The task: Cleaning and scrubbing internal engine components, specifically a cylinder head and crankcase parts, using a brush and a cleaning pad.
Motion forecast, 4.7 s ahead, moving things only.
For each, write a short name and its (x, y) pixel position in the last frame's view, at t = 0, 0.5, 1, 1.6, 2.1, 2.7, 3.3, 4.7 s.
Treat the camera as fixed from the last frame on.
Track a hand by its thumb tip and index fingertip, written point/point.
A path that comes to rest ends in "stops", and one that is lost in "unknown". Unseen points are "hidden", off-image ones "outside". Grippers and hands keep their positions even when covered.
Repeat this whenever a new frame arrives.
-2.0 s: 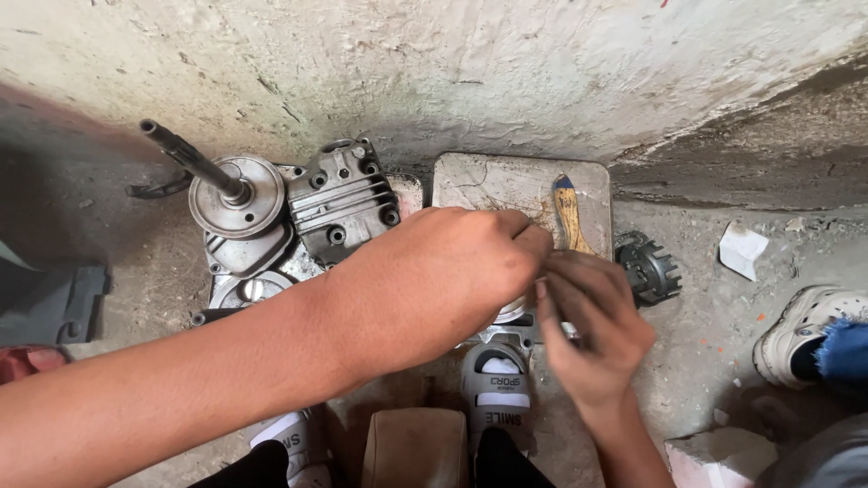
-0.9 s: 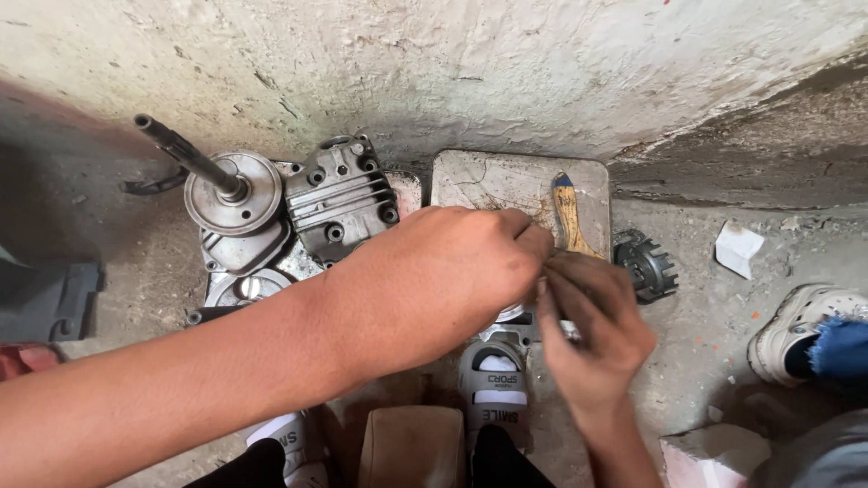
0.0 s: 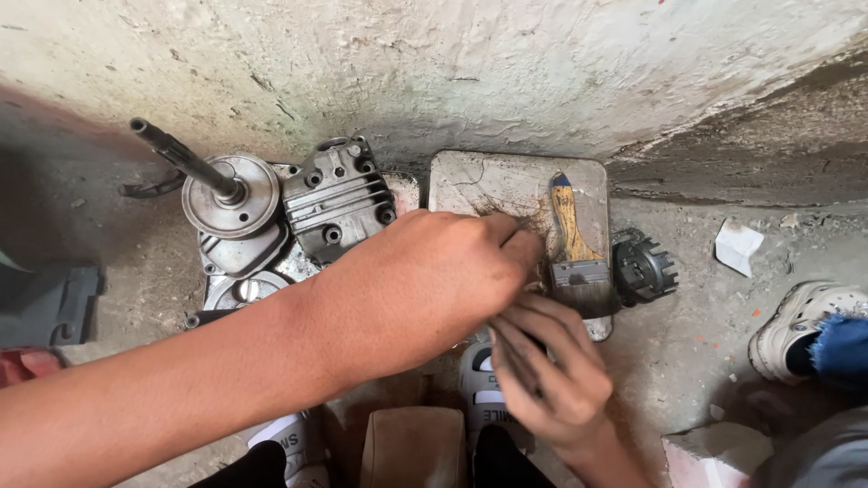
thin dark metal scraper: (523, 369) (559, 334) (544, 356) (566, 332) (540, 361) (561, 331) (521, 360) (508, 374)
right hand: (496, 336)/(498, 314) (536, 300)/(540, 286) (513, 323)/(519, 315) (543, 302)/(543, 281) (511, 331)/(518, 313) (534, 302)/(541, 281) (491, 340)/(501, 321) (484, 350)/(488, 330)

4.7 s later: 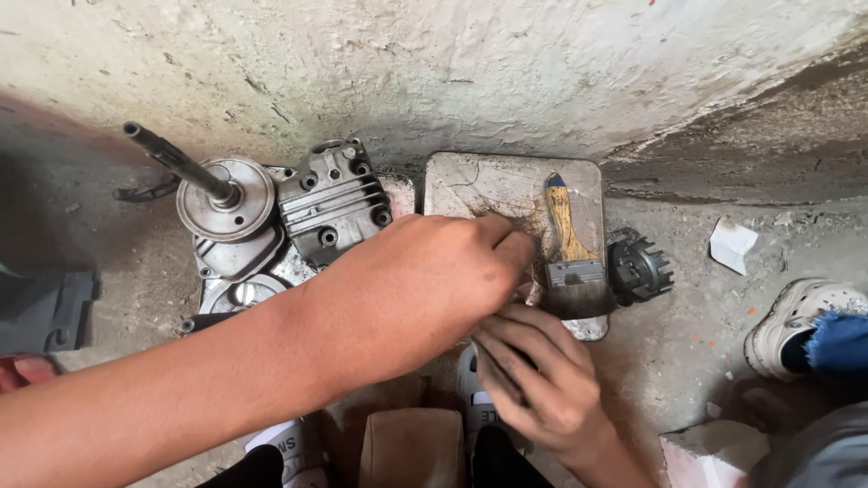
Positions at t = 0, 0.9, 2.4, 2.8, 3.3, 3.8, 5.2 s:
thin dark metal scraper: (505, 377) (562, 314) (556, 327) (540, 342) (527, 361) (559, 323) (540, 340)
right hand: (480, 352)/(484, 333) (533, 297)/(536, 276) (516, 304)/(523, 305) (506, 320)/(514, 306) (496, 333)/(500, 323) (525, 289)/(532, 274) (508, 314)/(514, 315)

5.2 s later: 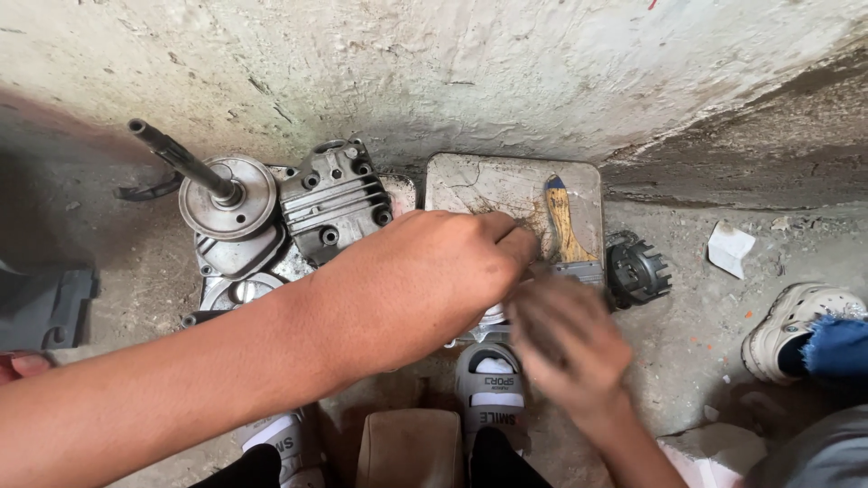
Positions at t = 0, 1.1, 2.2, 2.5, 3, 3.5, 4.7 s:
thin dark metal scraper: (541, 338) (546, 343) (528, 365) (526, 372) (559, 337) (553, 335) (527, 365)
right hand: (508, 312)/(515, 313) (517, 310)/(519, 312) (500, 338)/(507, 318) (503, 344)/(506, 322) (533, 308)/(533, 292) (526, 303)/(531, 289) (501, 337)/(509, 317)

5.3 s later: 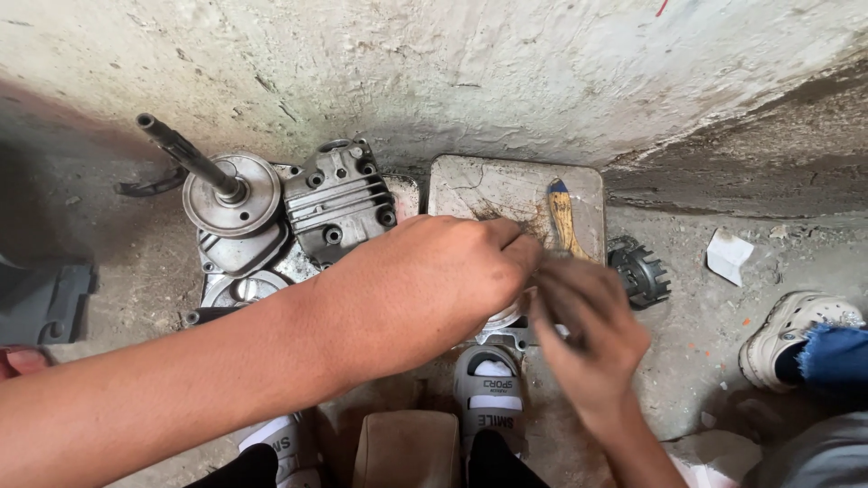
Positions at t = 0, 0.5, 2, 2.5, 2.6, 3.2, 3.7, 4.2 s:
thin dark metal scraper: (562, 324) (510, 380) (516, 372) (561, 328) (541, 350) (554, 333) (542, 343) (515, 378)
right hand: (531, 290)/(536, 286) (487, 352)/(489, 331) (489, 348)/(494, 334) (533, 296)/(539, 282) (508, 321)/(520, 309) (527, 306)/(535, 290) (516, 311)/(531, 295) (492, 354)/(495, 331)

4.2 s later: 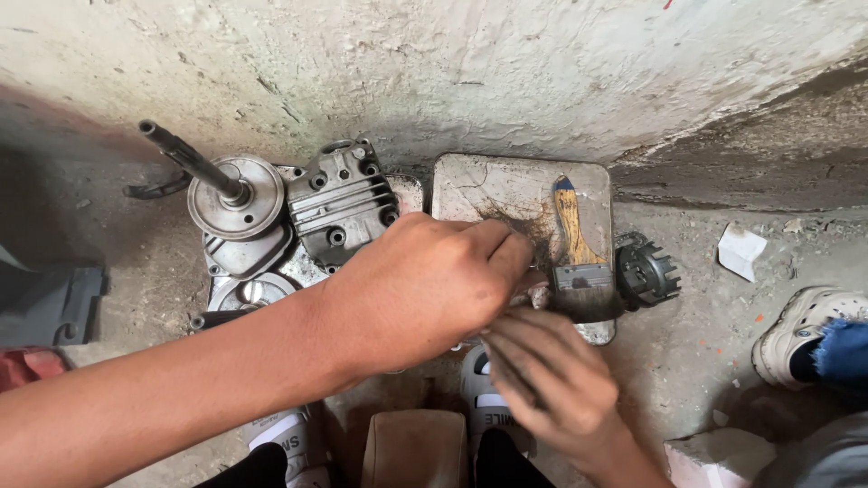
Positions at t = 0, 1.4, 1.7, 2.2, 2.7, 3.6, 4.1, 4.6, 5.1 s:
thin dark metal scraper: (515, 377) (526, 368) (532, 364) (550, 324) (553, 314) (519, 379) (543, 340) (574, 287) (560, 275)
left hand: (483, 294)/(488, 265) (483, 288)/(494, 257) (485, 288)/(497, 257) (481, 284)/(500, 249) stops
right hand: (493, 353)/(496, 329) (497, 347)/(500, 322) (506, 338)/(513, 320) (519, 308)/(526, 308) (525, 289)/(529, 284) (492, 354)/(488, 333) (509, 318)/(516, 309) (550, 265)/(551, 249) (541, 284)/(536, 233)

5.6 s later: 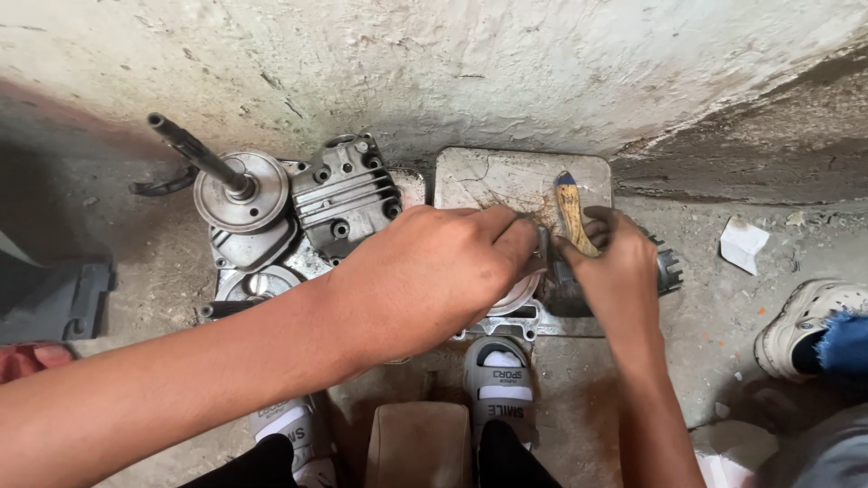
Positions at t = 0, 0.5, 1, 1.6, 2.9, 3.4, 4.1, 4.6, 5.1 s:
paintbrush with yellow wooden handle and blue tip: (578, 241) (710, 269) (597, 413) (626, 473) outside outside (724, 353) (653, 344) (653, 283)
metal shaft with round pulley disc: (513, 293) (515, 277) (474, 299) (482, 305) (475, 314) (497, 301) (513, 267) (524, 249) (517, 256)
left hand: (484, 269)/(504, 242) (514, 256)/(503, 236) (526, 262)/(502, 239) (523, 271)/(505, 246) (539, 267)/(505, 247) (542, 252)/(503, 238) (543, 240)/(506, 225) (548, 245)/(512, 229) (536, 253)/(510, 232)
right hand: (561, 239)/(589, 214) (671, 264)/(697, 246) (585, 342)/(596, 323) (579, 335)/(600, 301) (560, 323)/(580, 295) (547, 331)/(616, 280) (566, 295)/(644, 266) (531, 330)/(611, 305) (573, 275)/(639, 269)

